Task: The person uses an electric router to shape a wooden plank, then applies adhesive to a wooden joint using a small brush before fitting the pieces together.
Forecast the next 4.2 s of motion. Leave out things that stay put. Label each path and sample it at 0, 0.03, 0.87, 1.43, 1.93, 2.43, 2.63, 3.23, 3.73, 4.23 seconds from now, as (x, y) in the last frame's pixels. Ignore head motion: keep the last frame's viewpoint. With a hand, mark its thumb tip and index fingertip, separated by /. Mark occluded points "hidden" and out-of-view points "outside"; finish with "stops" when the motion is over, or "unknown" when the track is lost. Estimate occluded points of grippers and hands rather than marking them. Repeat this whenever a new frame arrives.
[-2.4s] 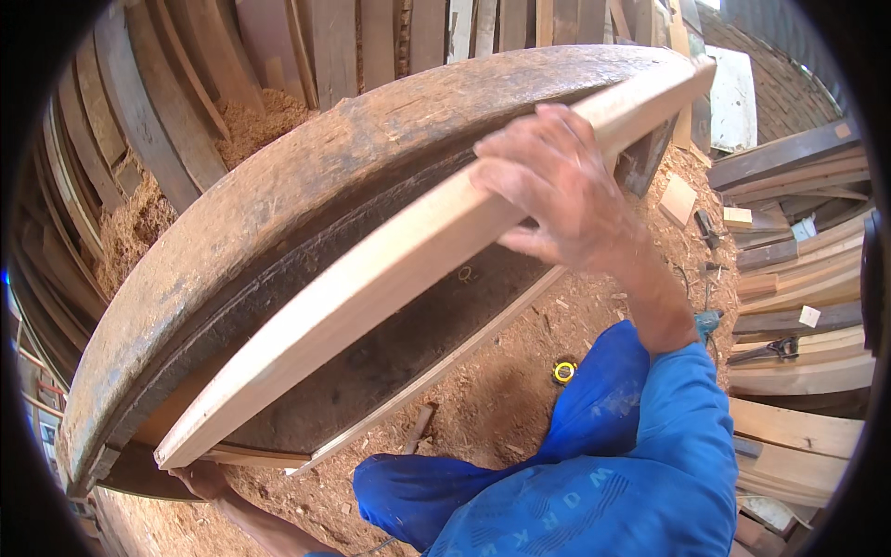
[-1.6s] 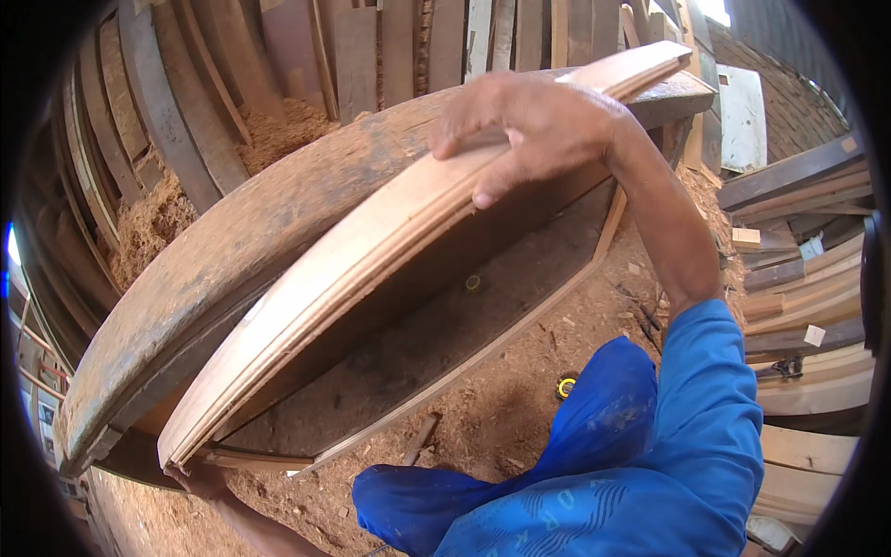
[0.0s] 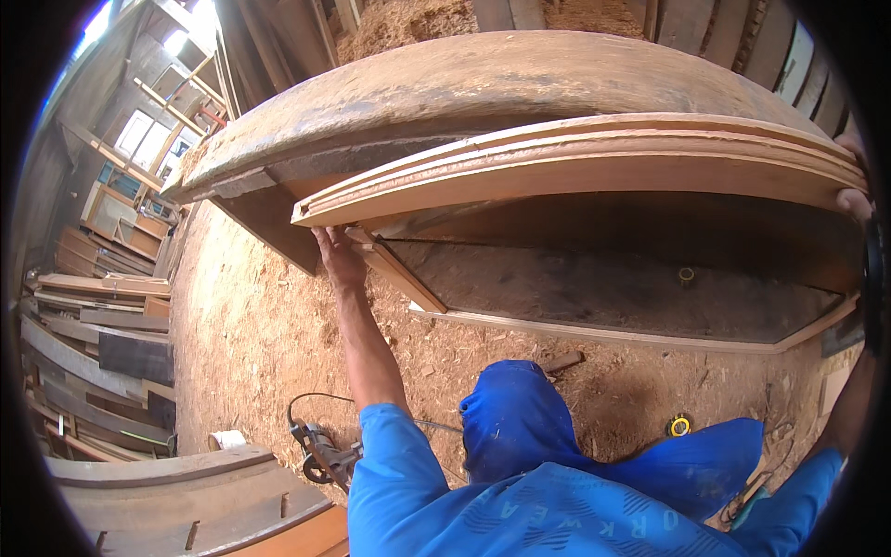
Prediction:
long grooved wooden plank: (571, 156) (570, 155) (497, 72) (539, 44) (524, 57) (590, 106) (589, 96) (509, 12) (643, 5) (617, 21)
wooden frame with dark glass pane: (613, 278) (613, 278) (611, 265) (658, 303) stops
left hand: (312, 230)/(335, 208) (313, 229)/(336, 206) (340, 202)/(368, 190) (324, 206)/(326, 200) (297, 135)/(262, 112) (343, 150)/(304, 133) (301, 168)/(285, 154) (256, 173)/(264, 134) (357, 138)/(338, 129) (328, 141)/(319, 131)

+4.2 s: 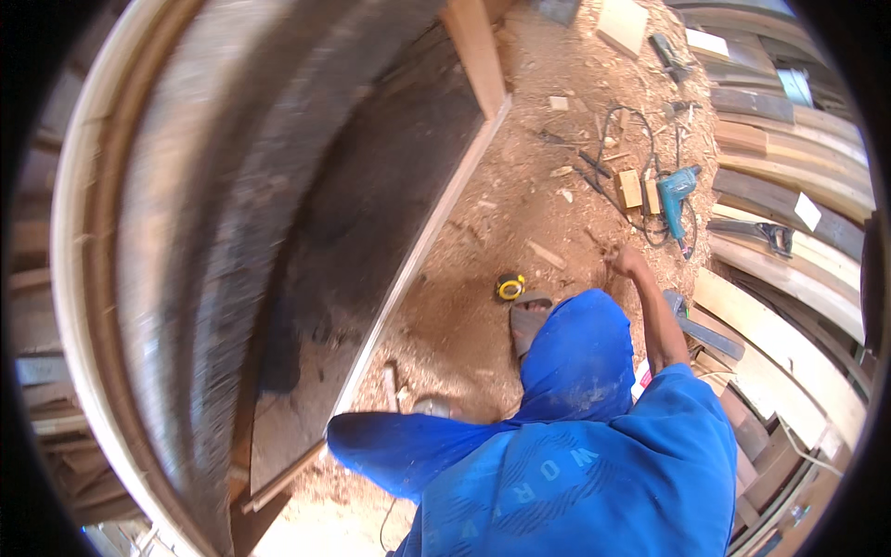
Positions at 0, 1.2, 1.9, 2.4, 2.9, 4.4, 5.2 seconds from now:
long grooved wooden plank: (86, 223) (213, 232) (205, 232) (213, 192) (200, 180) (81, 96) hidden
left hand: (217, 548)/(208, 542) (235, 483)/(161, 441) (231, 473)/(161, 435) (227, 483)/(163, 442) (224, 468)/(163, 429) (166, 487)/(116, 448) (150, 491)/(109, 440)
right hand: (606, 252)/(617, 248) (587, 491)/(598, 479) (527, 507)/(533, 501) (616, 465)/(612, 462) (507, 522)/(517, 517) (568, 381)/(575, 376) (573, 389)/(583, 383)

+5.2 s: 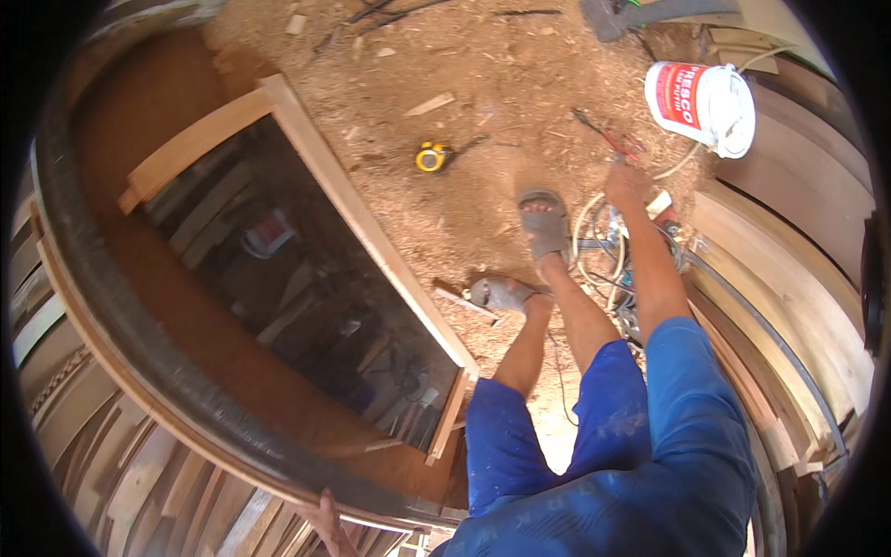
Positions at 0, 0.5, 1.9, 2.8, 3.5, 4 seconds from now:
long grooved wooden plank: (132, 390) (128, 373) (250, 359) (263, 360) (260, 366) (260, 367)
metal try square: hidden (629, 188) (272, 437) (272, 423) (282, 403) (285, 399)
left hand: (325, 491)/(293, 479) (320, 487)/(282, 473) (399, 494)/(364, 478) (398, 489)/(359, 477) (398, 490)/(354, 484) (395, 490)/(348, 486)
right hand: (620, 178)/(629, 164) (620, 198)/(629, 188) (248, 509)/(227, 488) (245, 488)/(230, 463) (254, 468)/(238, 443) (258, 463)/(239, 440)

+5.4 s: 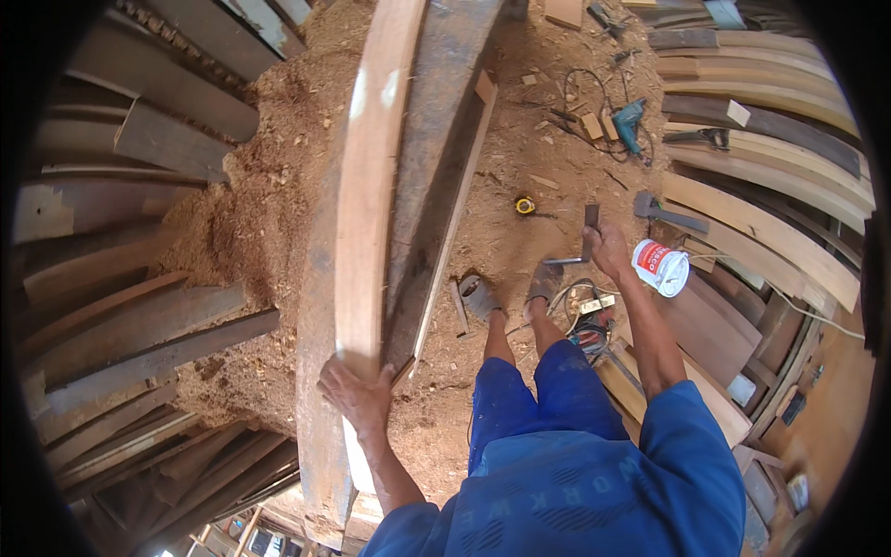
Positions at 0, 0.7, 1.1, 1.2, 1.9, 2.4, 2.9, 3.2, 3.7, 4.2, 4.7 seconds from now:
long grooved wooden plank: (363, 223) (366, 189) (335, 198) (324, 206) (252, 153) (254, 125) (259, 92) (266, 109) (261, 109) (264, 107) (255, 121)
small glue brush: hidden hidden hidden (555, 382) hidden hidden hidden hidden (691, 284) (698, 289) (683, 243)
metal try square: (583, 248) (577, 227) (577, 227) (577, 227) (577, 227) (577, 227) (577, 227) (577, 227) hidden hidden hidden
white plastic bucket lid: (674, 273) (674, 273) (674, 273) (674, 273) (674, 273) (675, 275) (672, 272) (672, 273) (670, 270) (674, 270) (660, 256)
left hand: (391, 369)/(332, 354) (381, 343)/(323, 336) (354, 332)/(306, 331) (346, 329)/(300, 328) (318, 345)/(269, 346) unknown
right hand: (586, 230)/(586, 228) (580, 321)/(583, 322) (557, 387)/(563, 379) (566, 383)/(573, 377) (663, 287)/(659, 292) (675, 274)/(683, 281) (663, 274)/(672, 283) (671, 288)/(674, 287) (675, 280)/(677, 286) (680, 286)/(682, 288) (669, 254)/(675, 257)

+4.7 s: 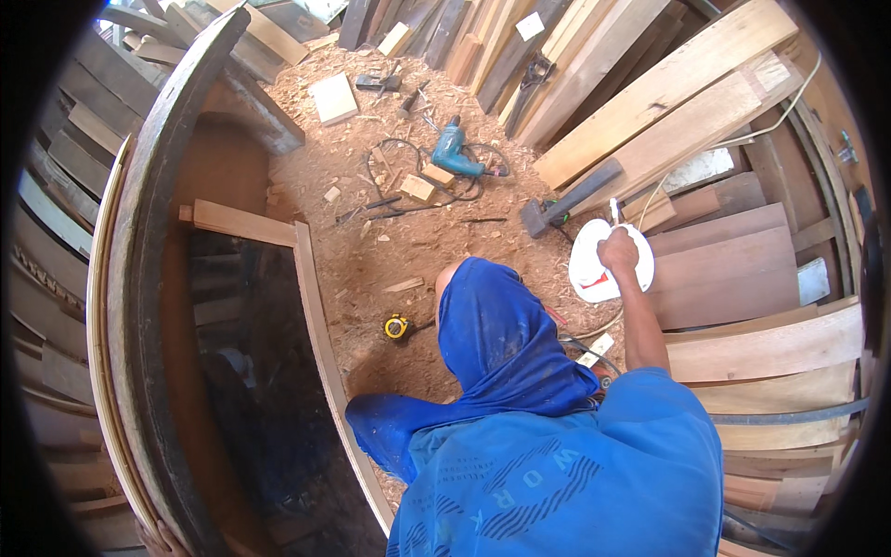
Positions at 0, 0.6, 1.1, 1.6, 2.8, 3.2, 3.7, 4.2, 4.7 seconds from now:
long grooved wooden plank: (103, 348) (100, 324) (95, 326) (102, 331) (172, 548) stops
wooden frame with dark glass pane: (265, 376) (265, 376) (265, 376) (265, 376) (298, 465) (299, 480) (308, 496) stops
small glue brush: (614, 213) (613, 237) (612, 252) (643, 260) outside outside outside outside outside
left hand: (160, 521)/(137, 522) (159, 519)/(140, 521) (158, 521)/(137, 522) (163, 525)/(140, 526) outside outside outside (439, 528)/(453, 543) (443, 527)/(456, 544)
right hand: (608, 242)/(620, 238) (641, 261)/(643, 265) (616, 261)/(616, 261) (640, 266)/(638, 261) outside outside outside outside outside

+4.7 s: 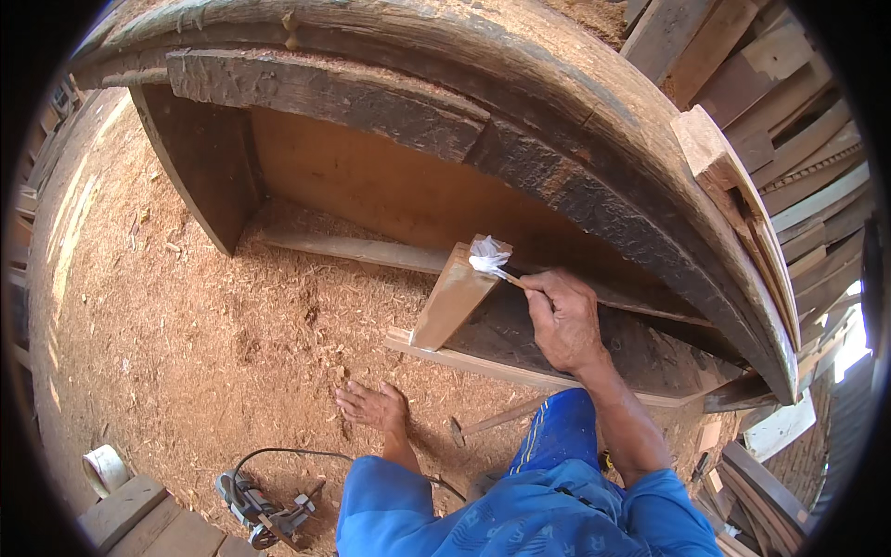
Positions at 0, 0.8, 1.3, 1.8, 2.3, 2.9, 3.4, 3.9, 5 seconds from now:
wooden frame with dark glass pane: (592, 341) (592, 341) (592, 341) (592, 341) (592, 341) (592, 341) (605, 348) (597, 367) (592, 382)
small glue brush: (507, 276) (518, 264) (512, 262) (487, 272) (515, 278) (620, 337) (604, 332) (671, 334) (632, 377)
right hand: (539, 291)/(532, 282) (558, 282)/(551, 270) (546, 276)/(540, 265) (511, 295)/(507, 286) (540, 306)/(531, 300) (644, 358)/(639, 349) (637, 348)/(631, 337) (684, 354)/(685, 345) (653, 390)/(649, 380)

